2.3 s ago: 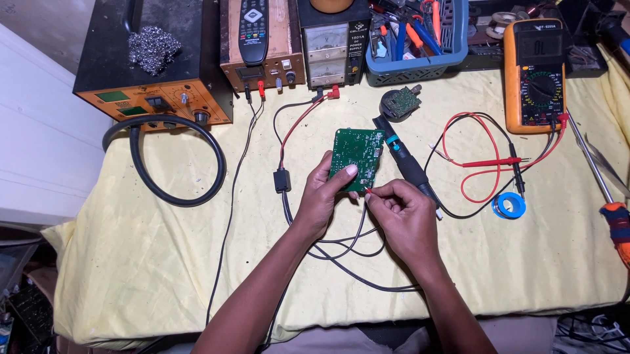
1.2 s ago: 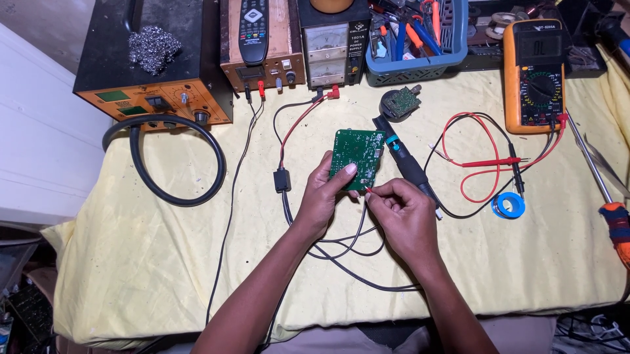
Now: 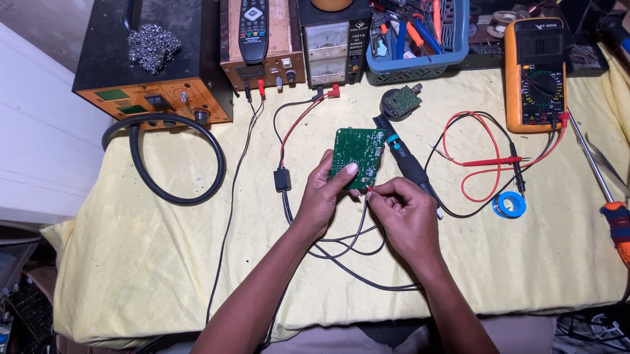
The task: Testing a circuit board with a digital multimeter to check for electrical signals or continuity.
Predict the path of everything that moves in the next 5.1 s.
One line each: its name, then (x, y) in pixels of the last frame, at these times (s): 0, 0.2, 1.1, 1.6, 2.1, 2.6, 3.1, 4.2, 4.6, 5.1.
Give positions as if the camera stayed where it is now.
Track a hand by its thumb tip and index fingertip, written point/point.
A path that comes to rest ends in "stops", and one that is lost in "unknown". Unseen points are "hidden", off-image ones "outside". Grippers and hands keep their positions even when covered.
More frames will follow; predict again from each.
left hand: (356, 164)/(360, 161) (357, 164)/(360, 161) (357, 164)/(360, 160) (357, 164)/(360, 163) (356, 163)/(359, 160) (356, 164)/(360, 160) (356, 165)/(360, 161) (355, 165)/(358, 158) (355, 165)/(352, 141) (356, 165)/(359, 148)

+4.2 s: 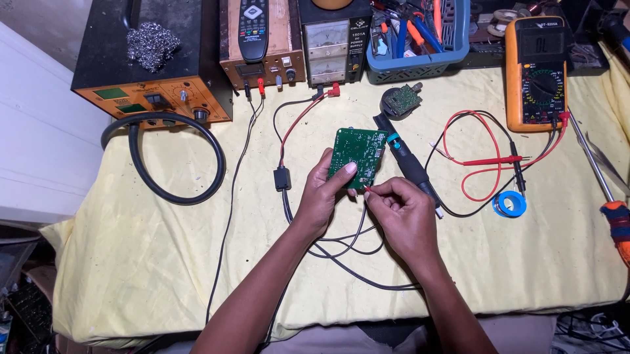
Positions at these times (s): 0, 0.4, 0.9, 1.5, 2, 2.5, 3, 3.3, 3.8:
green circuit board: (357, 158) (357, 157) (357, 158) (366, 161) (347, 149) (348, 150) (337, 144) (322, 137) (300, 109)
red test clip with black lead: (368, 189) (368, 189) (368, 188) (383, 192) (374, 189) (375, 190) (374, 188) (380, 191) (327, 223)
left hand: (355, 164)/(358, 157) (355, 164)/(353, 139) (356, 164)/(359, 147) (361, 170)/(368, 158) (343, 154)/(349, 148) (345, 153)/(350, 144) (334, 148)/(339, 139) (321, 143)/(324, 133) (303, 124)/(300, 104)
right hand: (369, 196)/(369, 192) (369, 196)/(369, 192) (369, 196)/(368, 192) (386, 193)/(383, 182) (372, 193)/(369, 190) (373, 190)/(370, 198) (375, 191)/(369, 192) (379, 196)/(377, 190) (315, 222)/(312, 225)

